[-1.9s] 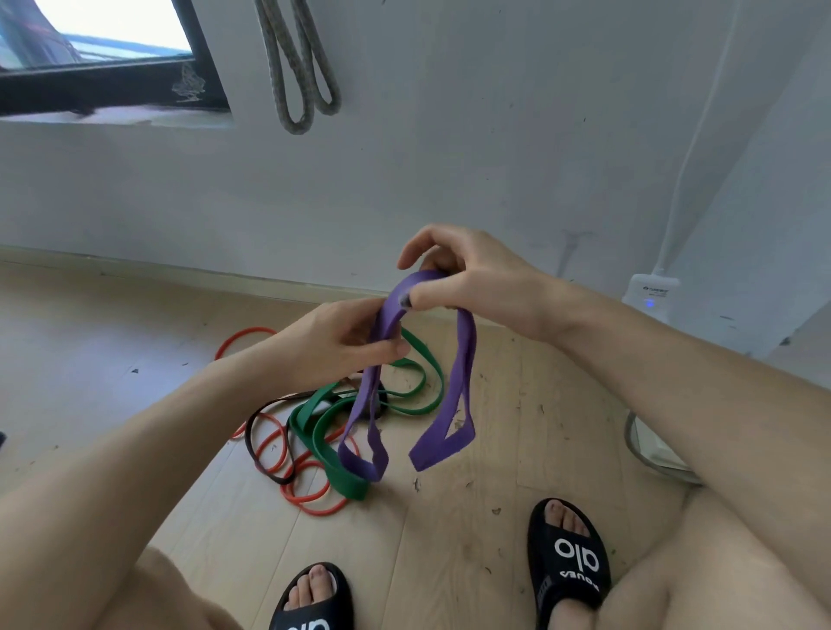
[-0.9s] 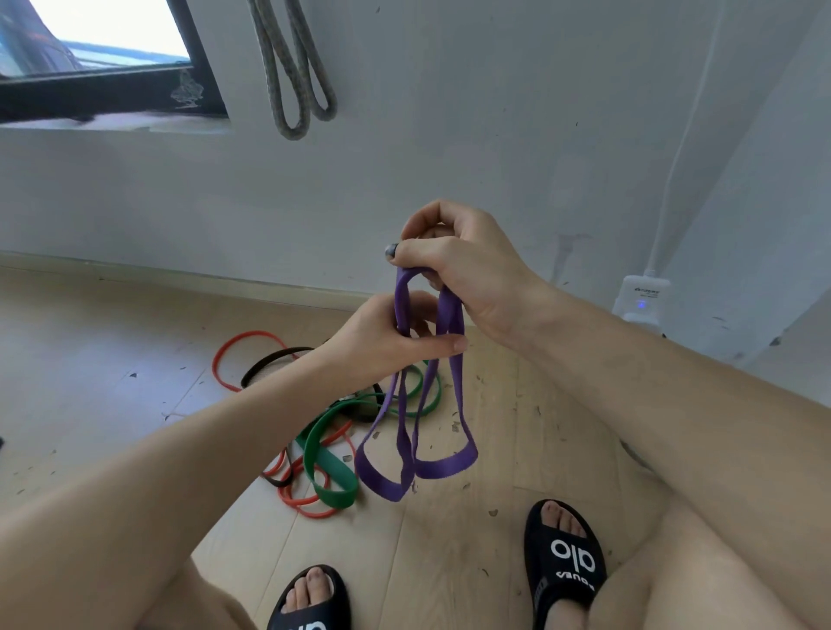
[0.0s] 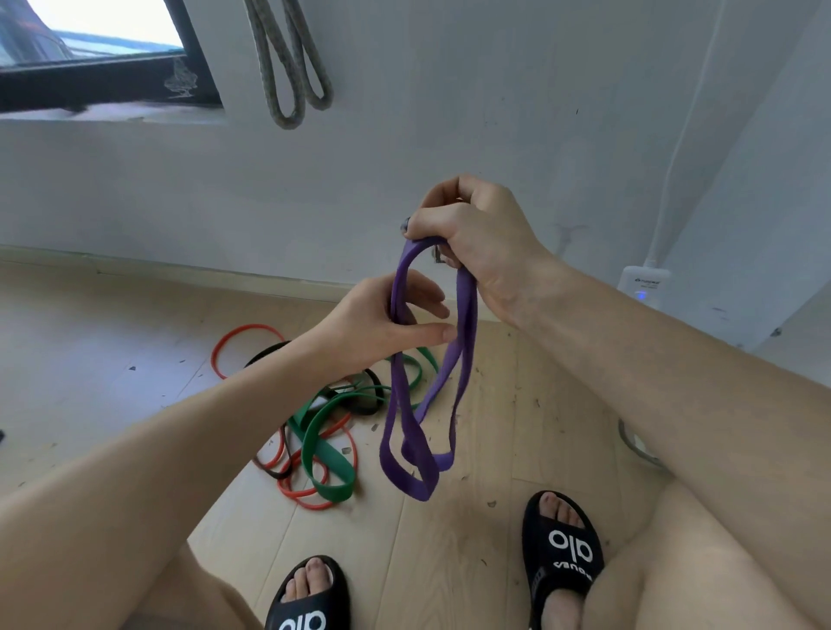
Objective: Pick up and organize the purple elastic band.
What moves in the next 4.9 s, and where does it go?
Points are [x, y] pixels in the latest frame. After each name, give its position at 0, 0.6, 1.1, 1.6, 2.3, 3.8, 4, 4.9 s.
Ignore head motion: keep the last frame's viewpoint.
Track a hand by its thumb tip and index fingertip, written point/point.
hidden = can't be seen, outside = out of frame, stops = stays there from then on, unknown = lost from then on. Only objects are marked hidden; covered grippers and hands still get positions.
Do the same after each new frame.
purple elastic band: [423, 244] [410, 257] [416, 242] [434, 294] [409, 301] [399, 315] [380, 322] [205, 412]
left hand: [452, 328]/[441, 301] [443, 321]/[415, 313] [481, 329]/[450, 294] [457, 340]/[447, 326] [437, 332]/[423, 326] [384, 356]/[366, 346] [356, 348]/[346, 353] [163, 440]/[171, 434]
right hand: [408, 234]/[423, 219] [396, 243]/[413, 230] [400, 228]/[420, 220] [448, 209]/[466, 201] [453, 202]/[465, 197] [454, 240]/[481, 279] [432, 332]/[449, 314] [340, 390]/[335, 386]

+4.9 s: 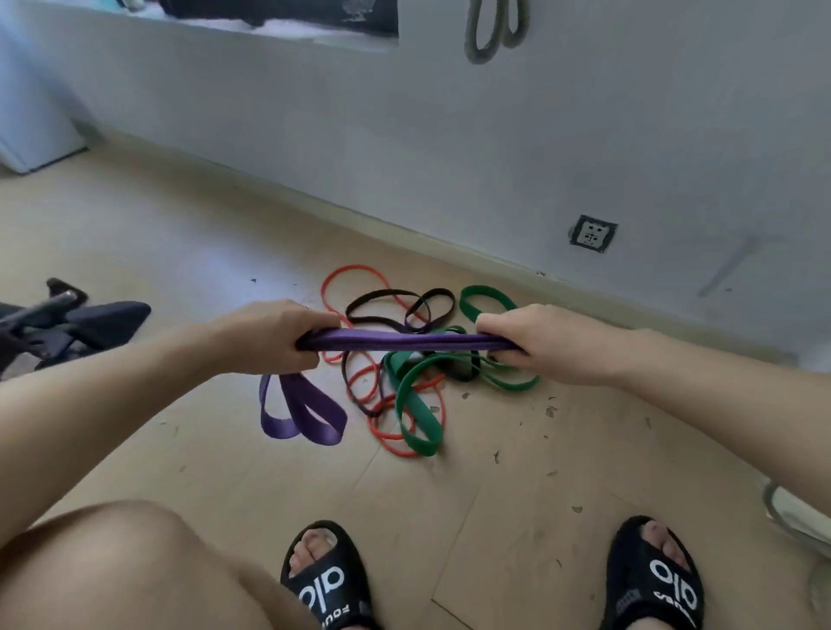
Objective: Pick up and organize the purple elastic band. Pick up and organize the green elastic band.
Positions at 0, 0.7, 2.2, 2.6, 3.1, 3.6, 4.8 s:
purple elastic band: [390, 340] [226, 428] [213, 433] [211, 431] [213, 411] [207, 431] hidden
green elastic band: [435, 366] [435, 366] [435, 366] [435, 366] [435, 366] [454, 353] [565, 361]
left hand: [312, 354]/[321, 350] [184, 474]/[196, 467] [173, 551]/[146, 515] [137, 543]/[125, 531] [245, 451]/[208, 415] [365, 421]/[366, 390] [618, 326]/[585, 270]
right hand: [489, 352]/[490, 348] [286, 409]/[286, 405] [297, 380]/[278, 372] [288, 379]/[280, 367] [295, 365]/[290, 342] [407, 431]/[410, 409] [582, 241]/[576, 262]

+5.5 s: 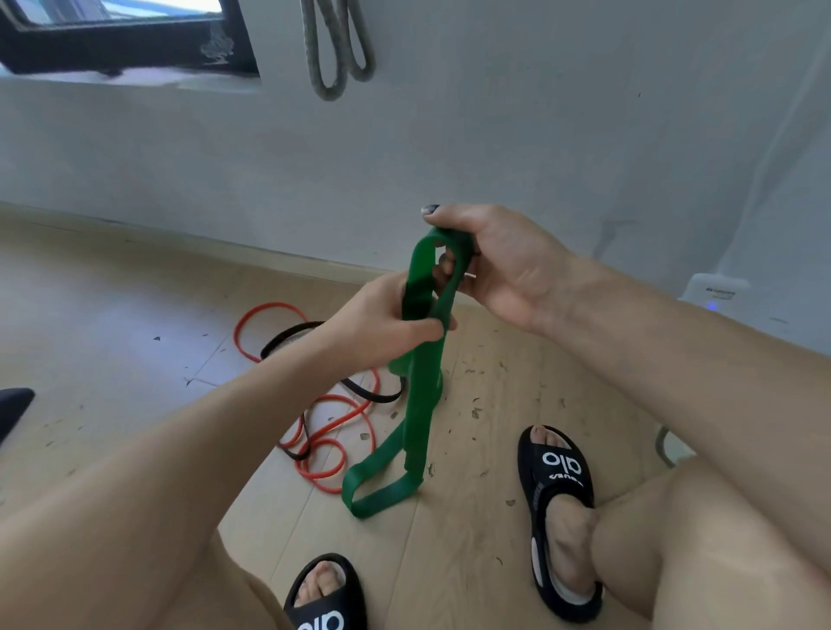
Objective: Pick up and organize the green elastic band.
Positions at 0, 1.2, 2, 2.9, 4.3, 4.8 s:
green elastic band: [426, 364] [389, 334] [414, 351] [446, 364] [438, 319] [465, 294]
left hand: [438, 326]/[448, 314] [424, 316]/[399, 304] [466, 330]/[444, 320] [484, 357]/[450, 335] [454, 347]/[445, 321] [482, 313]/[480, 283]
right hand: [421, 218]/[433, 228] [424, 237]/[433, 207] [515, 256]/[476, 237] [458, 201]/[464, 233] [457, 182]/[468, 213] [457, 219]/[439, 273]

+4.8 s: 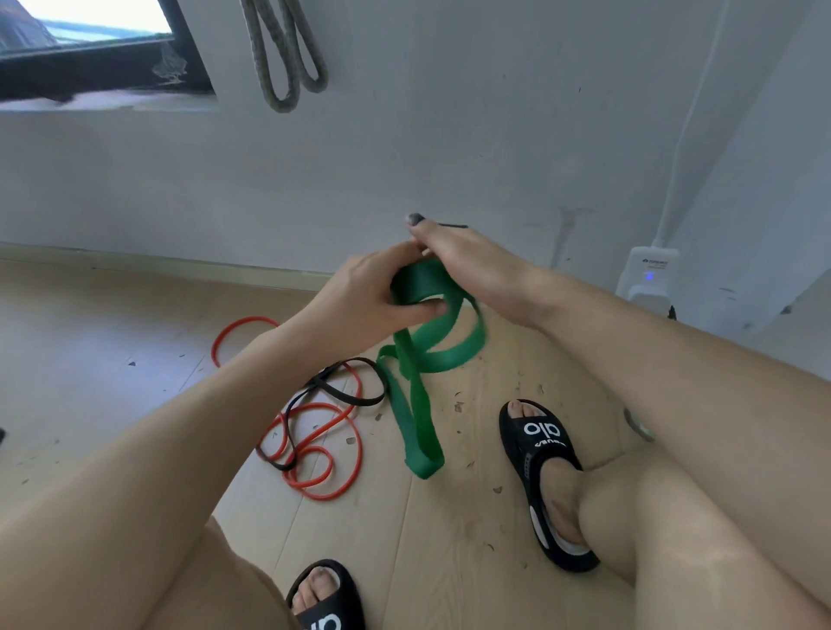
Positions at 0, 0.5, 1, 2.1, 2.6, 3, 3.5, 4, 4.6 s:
green elastic band: [418, 286] [429, 277] [437, 275] [438, 253] [422, 272] [440, 261] [403, 291] [410, 287] [419, 275]
left hand: [441, 304]/[436, 276] [438, 339]/[416, 318] [456, 297]/[445, 281] [450, 280]/[429, 279] [424, 333]/[407, 322] [403, 313]/[384, 312] [422, 305]/[406, 305] [422, 328]/[416, 307] [409, 330]/[389, 326]
right hand: [408, 216]/[397, 269] [429, 163]/[447, 216] [454, 219]/[450, 279] [465, 225]/[460, 301] [398, 234]/[437, 265] [479, 217]/[485, 266] [392, 266]/[419, 309] [401, 257]/[436, 273] [416, 251]/[452, 272]

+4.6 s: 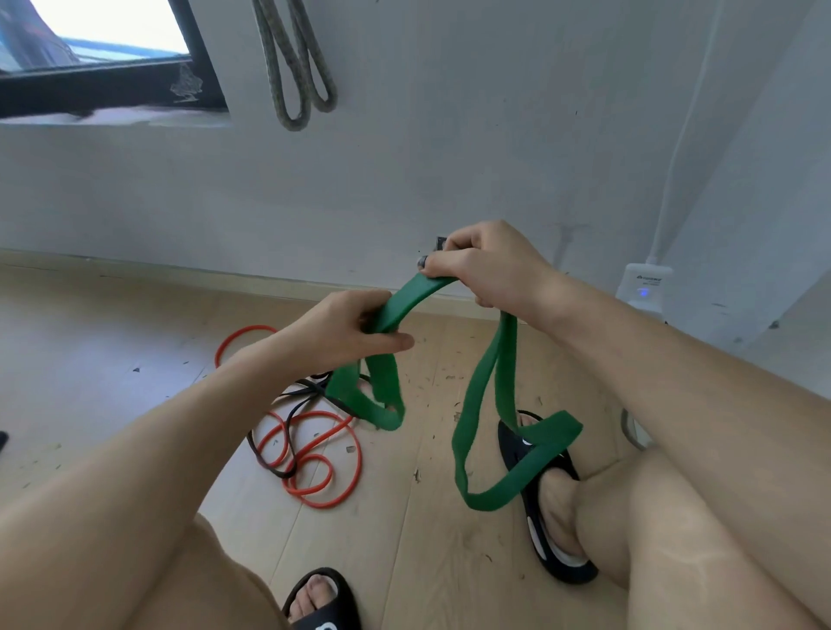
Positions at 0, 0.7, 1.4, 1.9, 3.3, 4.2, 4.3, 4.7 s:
green elastic band: [422, 286] [452, 282] [460, 282] [463, 347] [501, 347] [495, 328] [501, 329] [537, 321]
left hand: [412, 337]/[392, 334] [411, 318]/[395, 323] [418, 340]/[400, 329] [436, 345]/[435, 328] [367, 362]/[371, 343] [381, 373]/[393, 364] [372, 371]/[390, 364] [324, 335]/[347, 331]
right hand: [419, 262]/[453, 283] [430, 250]/[461, 297] [429, 263]/[462, 276] [400, 296]/[427, 314] [439, 290]/[453, 305] [445, 250]/[448, 273] [451, 248]/[454, 270] [485, 264]/[487, 275]

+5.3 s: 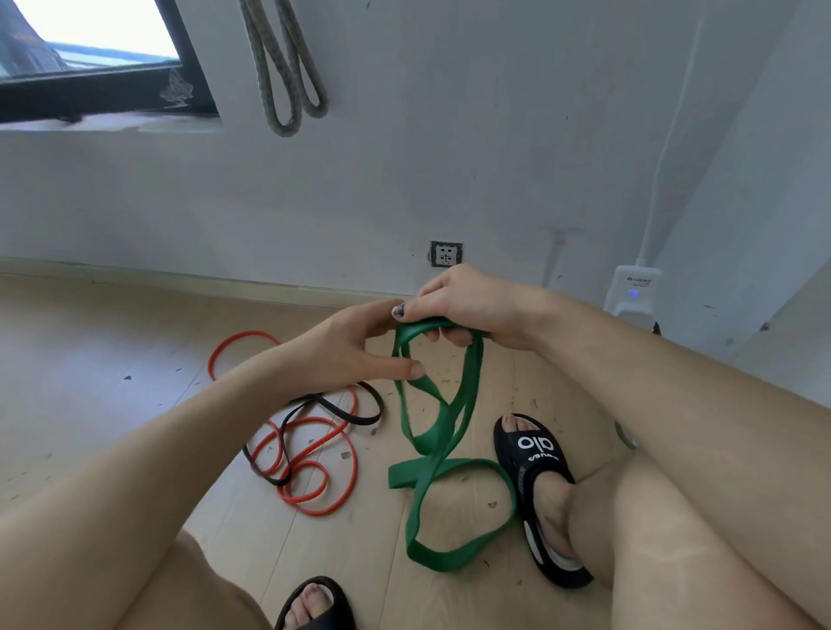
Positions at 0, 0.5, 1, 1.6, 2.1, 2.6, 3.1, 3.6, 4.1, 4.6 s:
green elastic band: [473, 357] [445, 345] [452, 357] [412, 332] [409, 305] [388, 286] [369, 302] [373, 302] [390, 305] [390, 304]
left hand: [422, 365]/[433, 326] [395, 306]/[381, 316] [347, 394]/[349, 386] [386, 334]/[378, 325] [348, 385]/[348, 384] [387, 323]/[375, 316] [381, 319]/[369, 315] [376, 381]/[363, 371] [385, 346]/[375, 337] [417, 365]/[412, 319]
right hand: [391, 313]/[416, 333] [423, 358]/[423, 319] [423, 341]/[409, 307] [407, 363]/[392, 321] [419, 330]/[410, 287] [395, 318]/[372, 268] [401, 368]/[388, 332] [378, 331]/[355, 288] [397, 326]/[377, 296] [363, 287]/[366, 279]

